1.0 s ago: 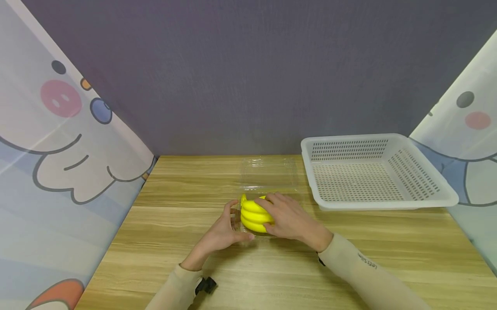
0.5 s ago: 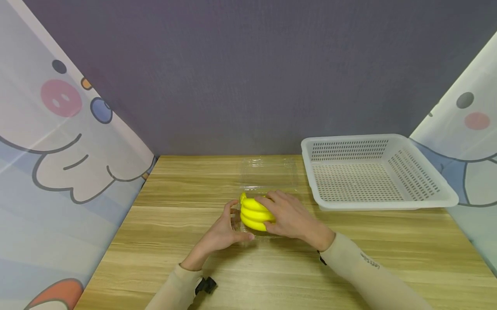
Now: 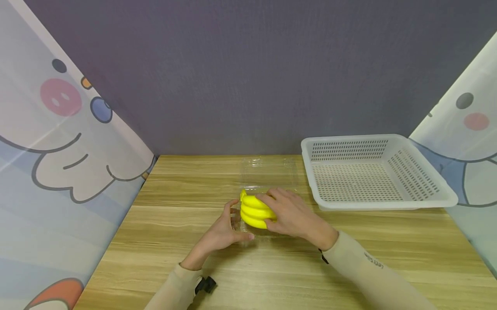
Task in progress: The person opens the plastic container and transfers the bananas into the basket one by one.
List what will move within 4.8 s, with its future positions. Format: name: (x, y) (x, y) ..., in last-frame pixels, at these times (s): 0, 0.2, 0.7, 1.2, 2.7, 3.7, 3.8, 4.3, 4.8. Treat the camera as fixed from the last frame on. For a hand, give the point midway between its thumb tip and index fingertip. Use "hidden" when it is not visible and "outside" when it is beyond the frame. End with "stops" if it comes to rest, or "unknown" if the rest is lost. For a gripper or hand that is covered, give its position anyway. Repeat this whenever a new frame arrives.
bunch of three yellow bananas: (262, 212) (263, 212) (263, 211) (267, 208) (276, 199) (285, 191) (288, 190) (294, 185) (296, 185)
right hand: (260, 212) (260, 211) (263, 211) (266, 207) (277, 197) (287, 190) (290, 189) (297, 184) (299, 182)

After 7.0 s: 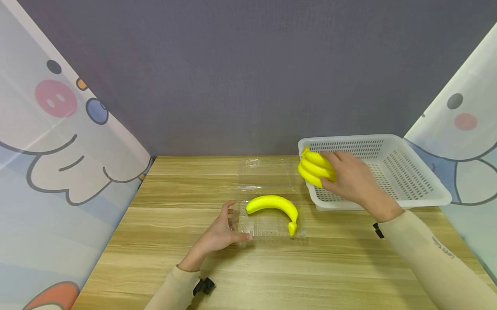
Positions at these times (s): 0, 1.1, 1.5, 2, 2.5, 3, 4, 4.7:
bunch of three yellow bananas: (320, 171) (335, 168) (341, 168) (348, 168) (355, 169) (363, 170) (376, 175) (380, 180)
right hand: (325, 168) (342, 165) (347, 165) (354, 165) (361, 164) (370, 165) (384, 169) (387, 174)

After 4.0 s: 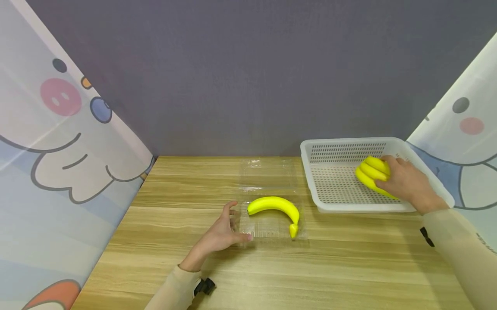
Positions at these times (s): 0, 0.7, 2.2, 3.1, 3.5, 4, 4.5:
bunch of three yellow bananas: (378, 177) (382, 183) (385, 184) (389, 183) stops
right hand: (387, 172) (389, 176) (394, 178) (390, 173) (385, 174) (373, 175) (367, 177)

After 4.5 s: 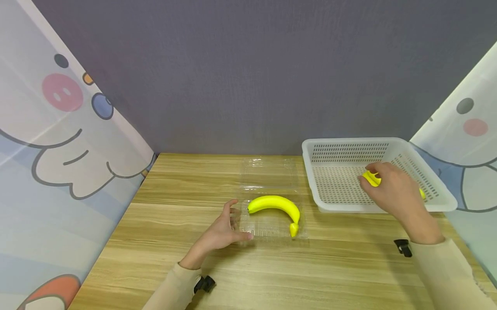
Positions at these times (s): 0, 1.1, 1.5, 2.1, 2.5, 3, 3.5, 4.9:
right hand: (369, 177) (348, 173) (342, 174) (328, 177) (320, 177) (312, 178) (303, 183) (280, 190)

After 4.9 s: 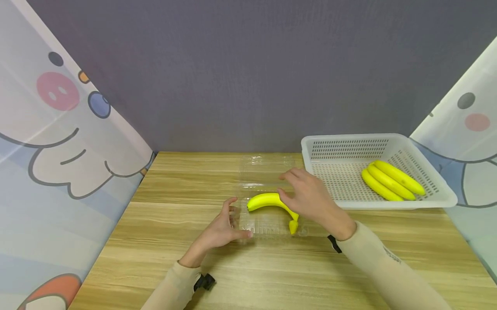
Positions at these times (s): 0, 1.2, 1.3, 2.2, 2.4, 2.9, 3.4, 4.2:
single yellow banana: (277, 200) (277, 200) (277, 200) (276, 201) (274, 202) (272, 204) (270, 207) (269, 208)
right hand: (280, 188) (269, 200) (269, 200) (266, 204) (264, 205) (260, 210) (256, 215) (257, 217)

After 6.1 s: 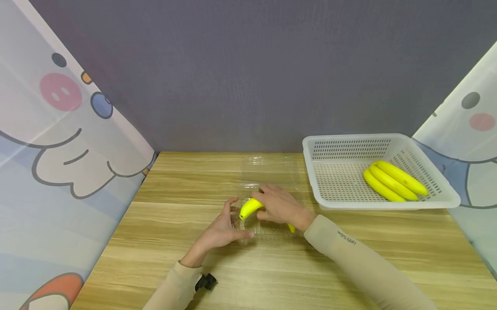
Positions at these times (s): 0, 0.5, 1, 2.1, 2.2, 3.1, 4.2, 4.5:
single yellow banana: (267, 203) (268, 203) (267, 202) (274, 192) (276, 190) (285, 182) (299, 172) (304, 170)
right hand: (256, 212) (256, 211) (256, 209) (263, 197) (264, 196) (274, 185) (289, 173) (294, 171)

